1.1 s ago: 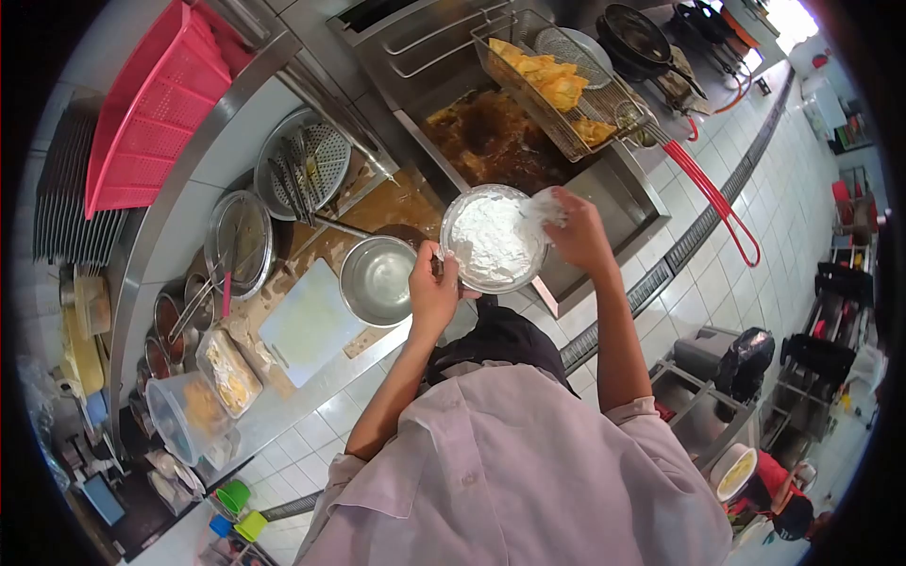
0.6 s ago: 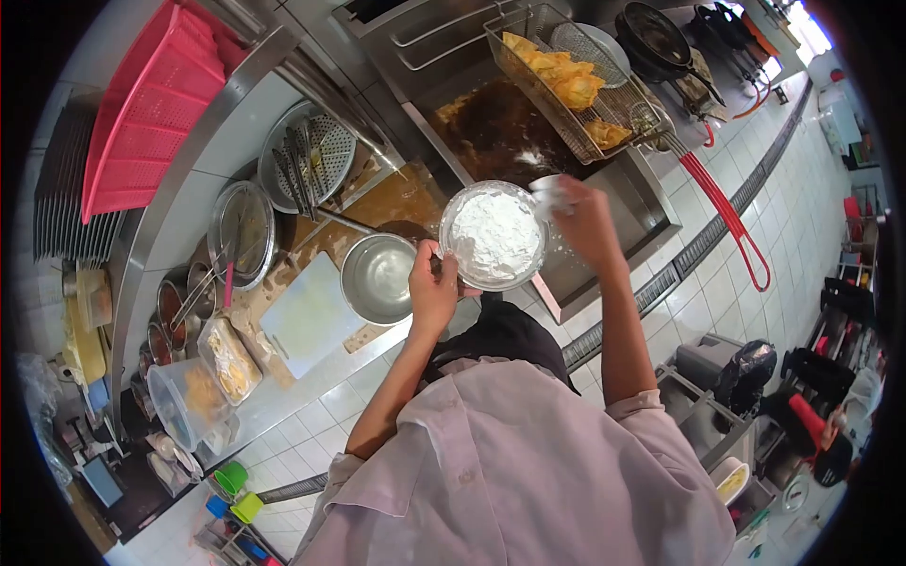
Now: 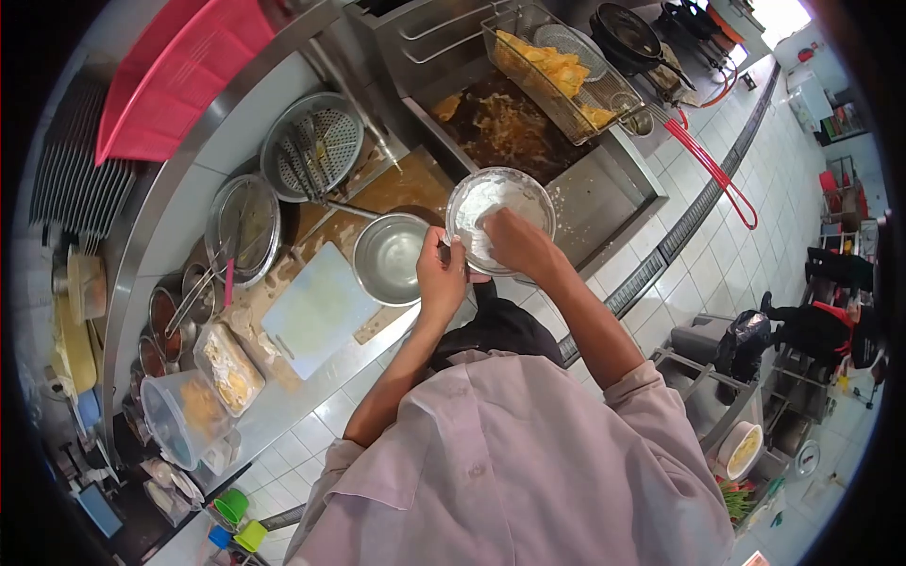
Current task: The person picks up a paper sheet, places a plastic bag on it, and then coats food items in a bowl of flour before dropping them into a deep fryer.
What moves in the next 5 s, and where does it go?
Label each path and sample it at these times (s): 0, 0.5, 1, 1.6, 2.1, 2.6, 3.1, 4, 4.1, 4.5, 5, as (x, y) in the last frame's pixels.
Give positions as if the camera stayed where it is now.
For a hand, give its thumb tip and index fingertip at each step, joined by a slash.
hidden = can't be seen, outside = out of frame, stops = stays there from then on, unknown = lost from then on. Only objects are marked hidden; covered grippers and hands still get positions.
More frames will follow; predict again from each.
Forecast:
bowl of white flour: (500, 221) (362, 295) (309, 380) (392, 400) (397, 364) hidden hidden hidden hidden hidden hidden
empty steel bowl: (395, 259) (395, 259) (395, 259) (395, 259) (395, 259) (417, 292) (467, 361) hidden hidden hidden hidden
crumpled white tissue: (269, 344) (269, 344) (269, 344) (269, 344) (269, 344) (269, 344) (269, 344) (267, 344) (264, 334) (247, 336) (327, 422)
left hand: (459, 237)/(460, 237) (335, 318)/(332, 313) (304, 399)/(305, 397) (389, 420)/(389, 419) (400, 384)/(398, 386) (368, 340)/(363, 337) (400, 408)/(400, 406) (266, 353)/(247, 342) (267, 345)/(244, 334) (248, 332)/(238, 326) (328, 416)/(331, 417)
right hand: (494, 239)/(490, 236) (376, 296)/(358, 285) (305, 379)/(290, 365) (403, 395)/(396, 371) (443, 274)/(437, 278) (458, 290)/(462, 288) (510, 367)/(518, 375) (408, 315)/(408, 307) (412, 314)/(412, 305) (414, 312)/(413, 305) (398, 307)/(400, 306)

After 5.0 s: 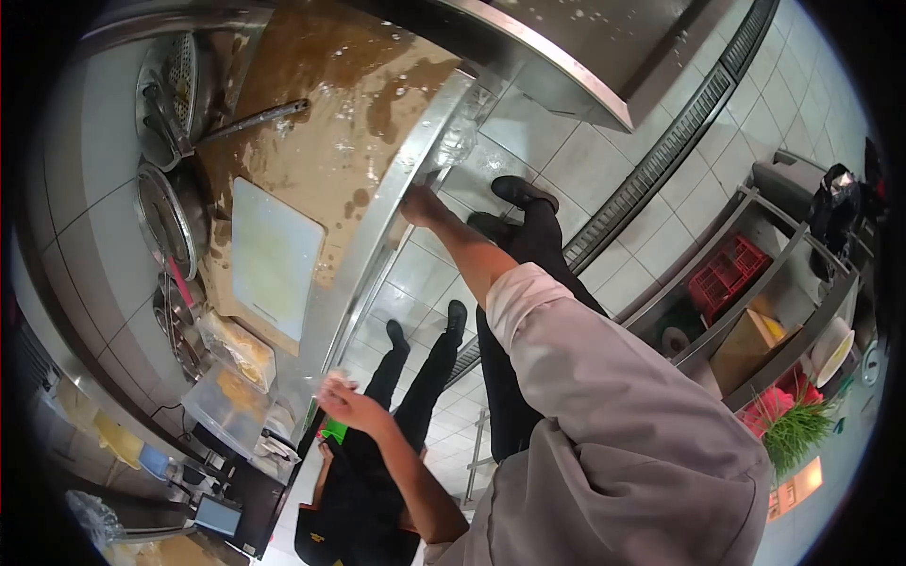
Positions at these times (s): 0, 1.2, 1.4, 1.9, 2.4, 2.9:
crumpled white tissue: (337, 382) (831, 214) (837, 224) hidden hidden hidden
left hand: (328, 382)/(334, 380) (852, 262)/(856, 237) (840, 259)/(839, 239) (701, 348)/(687, 344) outside outside
right hand: (390, 198)/(396, 194) (845, 230)/(843, 220) (844, 235)/(845, 226) (811, 204)/(799, 193) (734, 214)/(731, 208) (555, 307)/(547, 290)

